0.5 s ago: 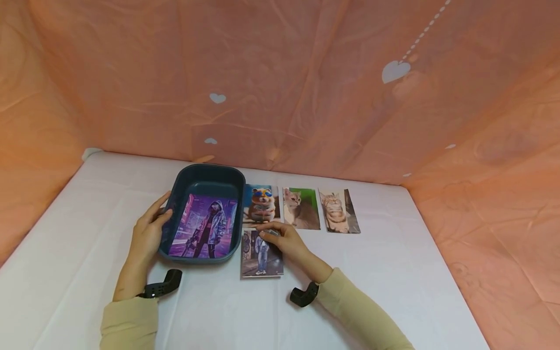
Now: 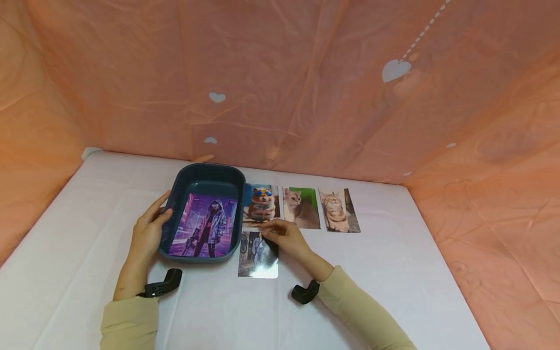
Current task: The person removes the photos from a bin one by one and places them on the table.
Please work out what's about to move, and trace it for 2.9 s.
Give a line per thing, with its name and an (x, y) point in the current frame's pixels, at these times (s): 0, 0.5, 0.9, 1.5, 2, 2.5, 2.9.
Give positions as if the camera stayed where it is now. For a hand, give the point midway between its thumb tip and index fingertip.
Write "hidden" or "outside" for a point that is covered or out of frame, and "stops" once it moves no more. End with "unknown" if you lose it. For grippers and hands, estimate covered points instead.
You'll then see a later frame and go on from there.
right hand: (258, 230) (272, 220) (259, 208) (229, 187) (208, 184) (200, 194) (199, 197)

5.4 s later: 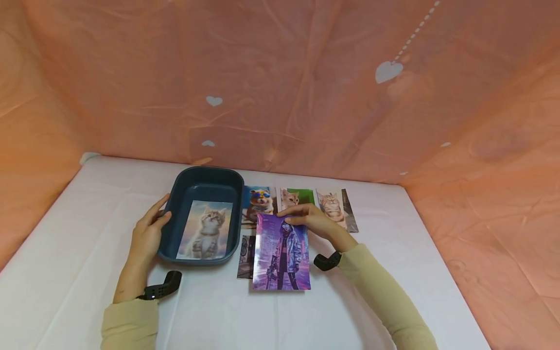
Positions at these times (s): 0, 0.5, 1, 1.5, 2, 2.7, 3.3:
purple photo of a hooded figure: (282, 252) (303, 262) (310, 265) stops
right hand: (278, 219) (296, 230) (302, 234) (307, 229) (312, 219) (278, 204) (246, 188)

